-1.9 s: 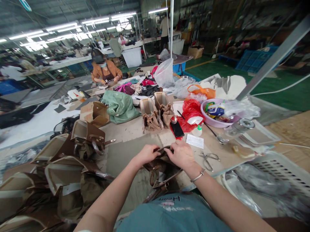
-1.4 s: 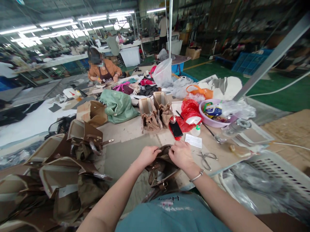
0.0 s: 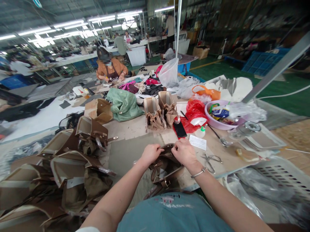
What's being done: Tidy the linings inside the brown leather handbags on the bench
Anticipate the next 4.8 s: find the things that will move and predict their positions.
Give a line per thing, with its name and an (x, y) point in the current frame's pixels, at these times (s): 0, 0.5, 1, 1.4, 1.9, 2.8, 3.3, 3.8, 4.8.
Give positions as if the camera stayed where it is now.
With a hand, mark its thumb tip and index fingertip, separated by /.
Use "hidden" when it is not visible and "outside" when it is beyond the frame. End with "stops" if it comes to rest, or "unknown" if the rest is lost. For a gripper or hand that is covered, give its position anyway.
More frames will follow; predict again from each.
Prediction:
brown leather handbag with fabric lining: (165, 168) (166, 167) (167, 168) (167, 169) (167, 168) (169, 164) (165, 161) (168, 150) (169, 165)
left hand: (163, 150)/(160, 152) (164, 151)/(161, 154) (170, 149)/(169, 148) (169, 147)/(167, 149) (170, 146)/(170, 147) (172, 144)/(170, 146) (165, 138)/(162, 141) unknown
right hand: (176, 147)/(176, 149) (177, 145)/(177, 148) (177, 145)/(178, 148) (176, 145)/(177, 147) (176, 144)/(177, 147) (186, 161)/(187, 156) (186, 160)/(187, 150) (179, 162)/(182, 147) (189, 161)/(181, 151)

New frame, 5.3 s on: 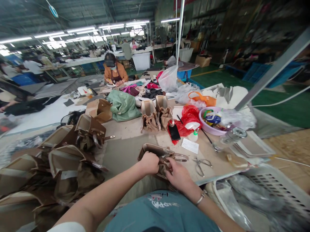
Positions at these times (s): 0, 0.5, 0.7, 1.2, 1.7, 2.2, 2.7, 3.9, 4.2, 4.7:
brown leather handbag with fabric lining: (159, 161) (159, 160) (159, 161) (158, 163) (161, 164) (159, 166) (158, 167) stops
left hand: (157, 165)/(156, 164) (150, 154)/(150, 155) (150, 155)/(150, 156) (149, 155)/(149, 156) (156, 155)/(154, 157) (155, 155)/(155, 154) (155, 151)/(155, 152) (156, 149)/(156, 150) stops
right hand: (169, 171)/(167, 160) (173, 158)/(174, 147) (167, 155)/(166, 147) (166, 155)/(166, 155) (173, 159)/(173, 159) (167, 162)/(167, 155) (167, 157)/(167, 157) (166, 157)/(167, 156) (164, 155)/(165, 156) (164, 155)/(168, 158)

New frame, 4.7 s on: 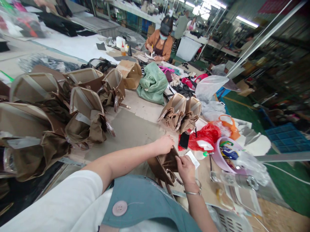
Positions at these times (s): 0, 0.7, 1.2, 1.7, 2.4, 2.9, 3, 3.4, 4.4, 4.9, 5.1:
brown leather handbag with fabric lining: (164, 164) (164, 164) (163, 165) (164, 165) (168, 154) (174, 155) (170, 149) (167, 157) stops
left hand: (173, 148)/(171, 147) (173, 147)/(171, 146) (171, 147)/(170, 147) (172, 148)/(171, 146) (158, 136)/(171, 129) (164, 138)/(176, 136) (163, 132)/(176, 130) (162, 138)/(173, 139) (179, 146)/(175, 143) stops
right hand: (177, 158)/(178, 162) (174, 152)/(176, 159) (172, 153)/(174, 155) (173, 150)/(174, 156) (181, 152)/(181, 157) (184, 150)/(184, 154) (183, 148)/(183, 152) (179, 158)/(180, 162) (181, 156)/(183, 162) (181, 156)/(183, 163) (180, 157)/(181, 160)

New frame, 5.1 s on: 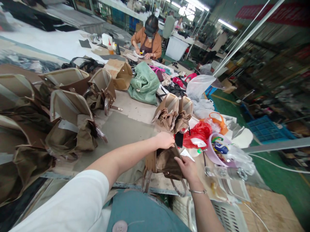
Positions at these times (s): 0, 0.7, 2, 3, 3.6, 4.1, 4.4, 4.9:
brown leather handbag with fabric lining: (166, 161) (166, 161) (163, 163) (165, 165) (164, 164) (161, 164) stops
left hand: (175, 147)/(171, 145) (174, 148)/(171, 145) (155, 143)/(164, 138) (169, 145)/(166, 143) (168, 144)/(165, 142) (159, 141)/(165, 135) (161, 143)/(165, 142) (165, 143)/(163, 144)
right hand: (177, 158)/(178, 161) (177, 150)/(177, 155) (172, 150)/(172, 154) (172, 149)/(172, 153) (170, 146)/(169, 147) stops

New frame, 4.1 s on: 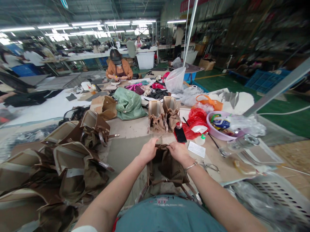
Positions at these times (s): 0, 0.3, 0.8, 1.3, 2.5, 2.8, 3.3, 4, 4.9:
left hand: (156, 148)/(158, 140) (157, 149)/(160, 146) (160, 147)/(160, 149) (159, 145)/(158, 147) stops
right hand: (168, 146)/(170, 149) (167, 146)/(170, 148) (166, 146)/(169, 149) (166, 146)/(169, 148) (163, 145)/(164, 147) (163, 147)/(162, 141) (161, 148)/(159, 147) stops

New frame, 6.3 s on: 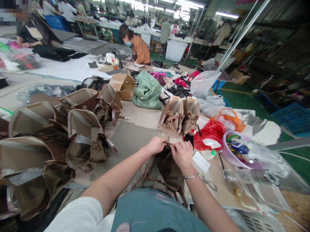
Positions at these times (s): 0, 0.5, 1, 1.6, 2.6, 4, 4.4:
left hand: (166, 144)/(167, 145) (167, 145)/(167, 143) (167, 144)/(167, 143) (169, 144)/(168, 145) (170, 144)/(168, 145) stops

